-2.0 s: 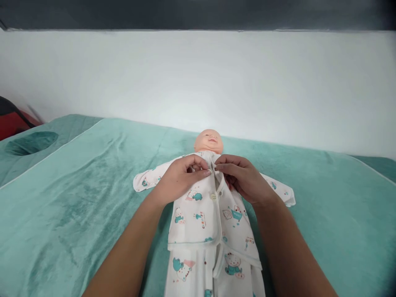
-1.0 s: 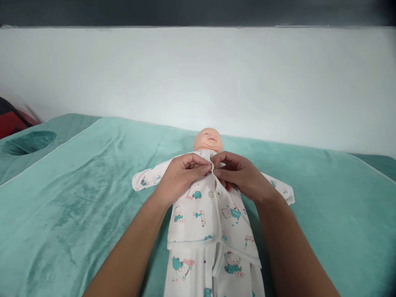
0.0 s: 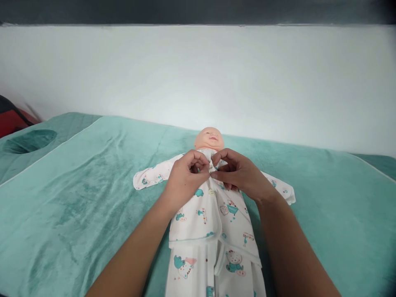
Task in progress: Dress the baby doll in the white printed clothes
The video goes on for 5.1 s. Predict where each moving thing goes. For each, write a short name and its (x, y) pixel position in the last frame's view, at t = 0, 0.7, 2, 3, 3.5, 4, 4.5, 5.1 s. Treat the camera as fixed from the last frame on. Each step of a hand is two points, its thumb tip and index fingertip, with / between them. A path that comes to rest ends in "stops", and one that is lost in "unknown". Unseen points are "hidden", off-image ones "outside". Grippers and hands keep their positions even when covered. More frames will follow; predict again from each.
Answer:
left hand: (206, 172)/(208, 167) (212, 169)/(208, 165) (211, 168)/(213, 169) (209, 166)/(206, 171) (211, 190)/(208, 193) (214, 203)/(212, 201) (217, 201)/(212, 197) (220, 198)/(215, 196)
right hand: (211, 174)/(216, 167) (211, 172)/(215, 170) (212, 170)/(216, 169) (217, 161)/(224, 175) (213, 184)/(236, 201) (224, 205)/(239, 215) (215, 195)/(223, 211) (217, 208)/(219, 205)

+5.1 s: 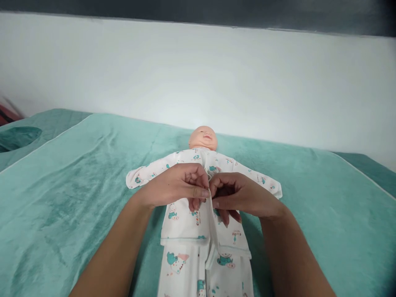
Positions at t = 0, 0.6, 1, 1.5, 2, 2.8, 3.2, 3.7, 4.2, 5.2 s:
left hand: (212, 193)/(207, 192) (206, 195)/(202, 191) (199, 196)/(199, 191) (195, 193)/(199, 188) (196, 192)/(197, 183) (199, 189)/(202, 179) (202, 182)/(203, 179) (211, 190)/(204, 182) (202, 186)/(208, 182) (202, 183)/(206, 189)
right hand: (209, 203)/(211, 201) (202, 203)/(217, 195) (203, 202)/(215, 195) (199, 198)/(211, 189) (201, 194)/(213, 180) (202, 195)/(212, 182) (205, 190)/(213, 180) (208, 190)/(212, 182) (206, 191)/(212, 181) (206, 189)/(210, 185)

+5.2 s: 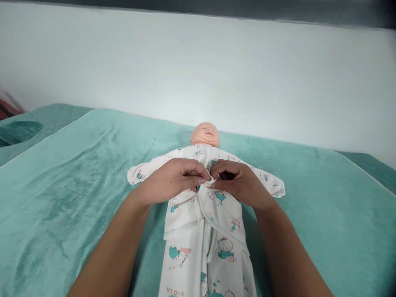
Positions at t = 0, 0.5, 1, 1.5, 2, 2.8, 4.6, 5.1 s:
white printed baby shirt: (206, 194) (206, 194) (206, 194) (205, 193) (206, 194) (205, 195) (205, 186) (205, 186)
white printed baby pants: (207, 269) (207, 269) (207, 269) (207, 269) (207, 269) (207, 269) hidden (203, 292)
left hand: (205, 179)/(209, 186) (206, 177)/(211, 183) (208, 173)/(212, 176) (208, 178)/(210, 173) (206, 182)/(207, 173) (212, 176)/(210, 172) unknown
right hand: (209, 186)/(213, 182) (210, 182)/(216, 180) (212, 175)/(217, 177) stops

